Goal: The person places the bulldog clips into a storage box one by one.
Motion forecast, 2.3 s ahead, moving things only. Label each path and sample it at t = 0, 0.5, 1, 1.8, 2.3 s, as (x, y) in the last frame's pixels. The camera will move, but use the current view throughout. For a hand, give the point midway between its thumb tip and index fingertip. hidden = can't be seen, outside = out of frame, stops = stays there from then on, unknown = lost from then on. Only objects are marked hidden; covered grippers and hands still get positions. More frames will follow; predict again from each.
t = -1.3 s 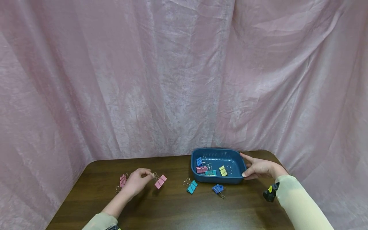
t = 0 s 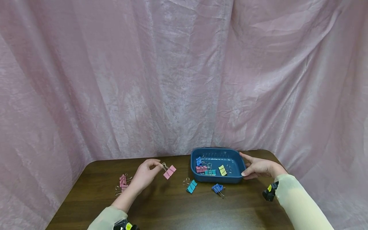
pink bulldog clip: (170, 172) (174, 169) (177, 166) (185, 161) (192, 159)
left hand: (161, 166) (165, 163) (168, 160) (176, 156) (183, 153)

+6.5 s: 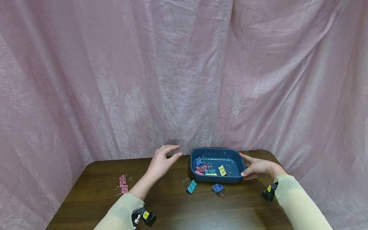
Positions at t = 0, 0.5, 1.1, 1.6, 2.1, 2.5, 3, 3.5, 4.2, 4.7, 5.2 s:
left hand: (179, 150) (163, 150) (141, 152) (127, 156) (120, 160) (114, 167) (111, 177) (112, 182) (115, 187) stops

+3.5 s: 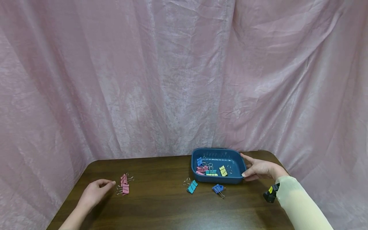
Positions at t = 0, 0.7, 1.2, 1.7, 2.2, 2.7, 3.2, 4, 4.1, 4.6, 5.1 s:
pink bulldog clip: (126, 189) (126, 189) (125, 189) (125, 189) (125, 190) (124, 192) (123, 193) (126, 188) (128, 187) (134, 184) (142, 180)
left hand: (113, 181) (116, 186) (116, 186) (116, 186) (116, 186) (116, 188) (116, 188) (120, 182) (121, 181) (127, 179) (135, 175)

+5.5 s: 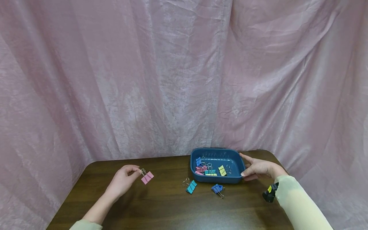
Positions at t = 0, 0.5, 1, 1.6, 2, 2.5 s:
pink bulldog clip: (147, 178) (157, 174) (165, 171) (173, 166) (181, 163) (191, 161)
left hand: (141, 171) (150, 168) (157, 165) (166, 159) (174, 157) (183, 154)

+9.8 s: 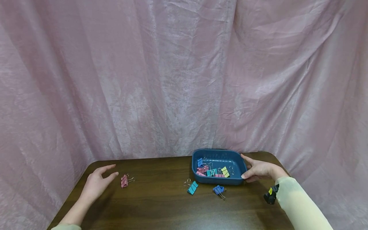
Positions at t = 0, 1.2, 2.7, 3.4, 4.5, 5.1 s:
left hand: (116, 168) (125, 172) (128, 173) (128, 175) (125, 177) (123, 179)

